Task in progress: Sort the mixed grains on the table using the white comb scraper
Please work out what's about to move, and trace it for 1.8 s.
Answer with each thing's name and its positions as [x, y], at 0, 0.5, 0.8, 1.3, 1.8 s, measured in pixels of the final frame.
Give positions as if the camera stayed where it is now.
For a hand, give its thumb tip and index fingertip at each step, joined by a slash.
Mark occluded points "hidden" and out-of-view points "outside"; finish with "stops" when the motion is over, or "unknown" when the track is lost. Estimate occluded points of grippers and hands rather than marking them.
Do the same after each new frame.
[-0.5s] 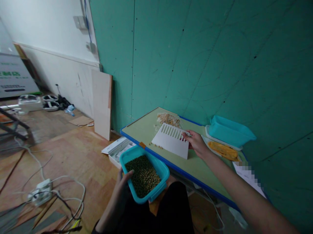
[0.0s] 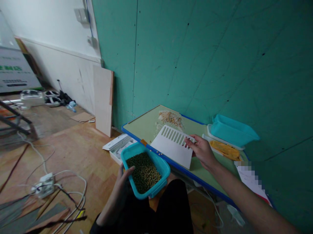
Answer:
teal plastic container of beans: [143, 169] [142, 168] [139, 167] [135, 166] hidden
white comb scraper: [173, 146] [171, 137] [166, 141] [172, 120] [167, 121]
right hand: [182, 138]/[185, 140] [179, 131]/[182, 132] [175, 133]/[177, 136] [178, 114]/[180, 117] [172, 114]/[175, 117]

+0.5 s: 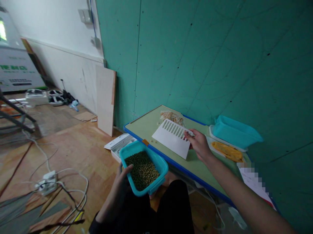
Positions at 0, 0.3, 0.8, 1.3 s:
teal plastic container of beans: [143, 168] [140, 166] [136, 166] hidden
white comb scraper: [173, 138] [168, 141] [174, 121] [169, 121]
left hand: [135, 163]/[128, 157] [131, 163]/[128, 157] [128, 161]/[122, 157] unknown
right hand: [182, 131]/[184, 133] [177, 134]/[179, 136] [180, 114]/[182, 117] [175, 114]/[177, 117]

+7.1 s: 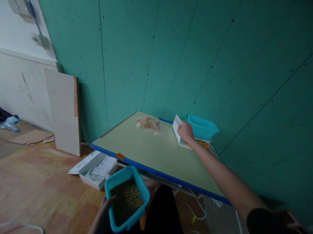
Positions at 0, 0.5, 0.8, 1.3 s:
white comb scraper: [179, 132] [166, 128] [164, 129] [152, 119]
right hand: [182, 126]/[180, 126] [169, 127]/[167, 127] [168, 126]/[166, 126] [157, 117]/[156, 117]

